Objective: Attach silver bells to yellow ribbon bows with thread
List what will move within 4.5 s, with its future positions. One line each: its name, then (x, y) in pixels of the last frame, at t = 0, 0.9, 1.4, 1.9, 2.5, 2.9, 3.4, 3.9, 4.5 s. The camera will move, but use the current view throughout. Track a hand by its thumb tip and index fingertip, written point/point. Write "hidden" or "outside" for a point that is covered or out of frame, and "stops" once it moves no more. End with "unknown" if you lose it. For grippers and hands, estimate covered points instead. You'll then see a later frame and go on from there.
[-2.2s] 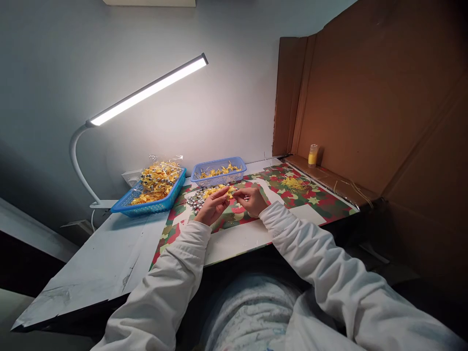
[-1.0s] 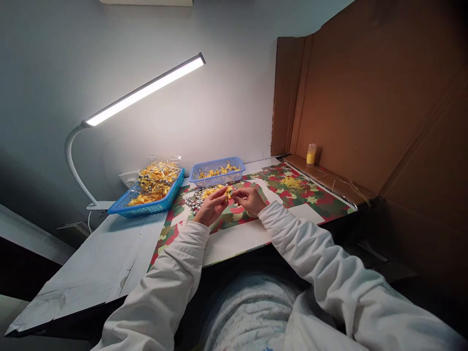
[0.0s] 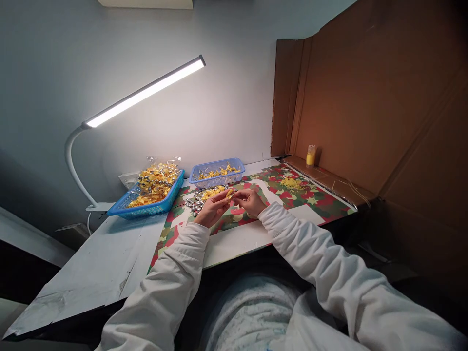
yellow ribbon bow: (230, 195) (230, 199) (233, 199) (235, 201) (238, 209) stops
left hand: (230, 200)/(230, 189) (235, 202)/(235, 193) (236, 204)/(236, 194) (238, 207)/(238, 197) (240, 211)/(242, 205) (238, 210)/(242, 211) (222, 202)/(223, 198) (209, 207)/(208, 206) (226, 191)/(229, 194)
right hand: (230, 200)/(231, 201) (233, 197)/(232, 199) (232, 197)/(232, 198) (236, 190)/(237, 193) (238, 187)/(240, 189) (235, 192)/(238, 193) (236, 198)/(237, 197) (235, 195)/(237, 197) (231, 198)/(234, 199)

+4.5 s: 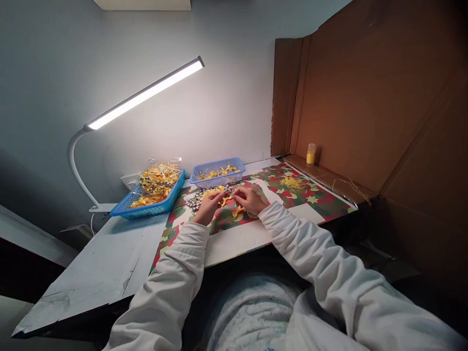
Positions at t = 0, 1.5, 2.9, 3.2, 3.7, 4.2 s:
yellow ribbon bow: (235, 214) (235, 214) (236, 207) (234, 204) (233, 199) (231, 198)
left hand: (226, 191)/(229, 194) (231, 196)/(230, 193) (237, 208)/(237, 212) (235, 203)/(234, 207) (233, 198)/(231, 199) (235, 201)/(228, 201)

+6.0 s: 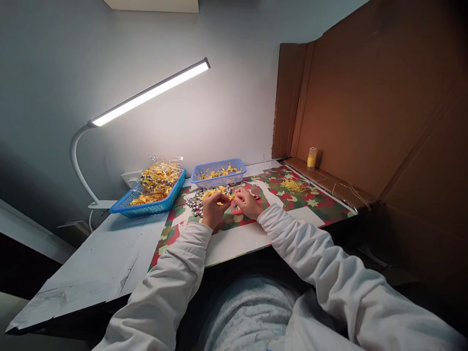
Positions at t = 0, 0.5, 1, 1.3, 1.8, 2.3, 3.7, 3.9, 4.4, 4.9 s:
left hand: (230, 201)/(228, 203) (230, 198)/(226, 200) (232, 201)/(229, 203) (232, 204)/(231, 206) (236, 206)/(233, 204) (232, 202)/(230, 201) (243, 217)/(246, 217) (246, 220)/(246, 221) (242, 219)/(246, 224) (248, 221)/(250, 219)
right hand: (235, 198)/(240, 203) (232, 200)/(236, 201) (232, 198)/(234, 197) (235, 194)/(235, 196) (241, 186)/(242, 189) (234, 195)/(235, 197) stops

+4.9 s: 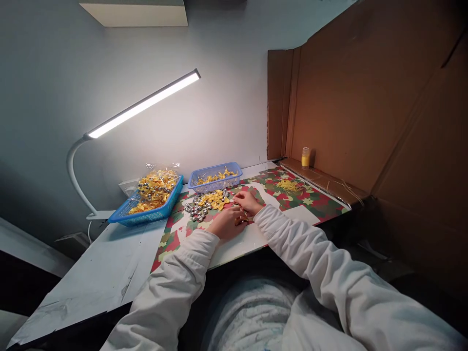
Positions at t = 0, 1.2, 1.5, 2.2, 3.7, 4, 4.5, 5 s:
small silver bell: hidden hidden hidden hidden (222, 203) (225, 193) (230, 196) (231, 196)
left hand: (246, 223)/(248, 221) (188, 209)/(188, 208) (192, 204)/(191, 203) (209, 194)/(209, 196) (223, 206)/(221, 208) (225, 198)/(225, 201) (235, 196)/(230, 196) (235, 196)/(230, 197)

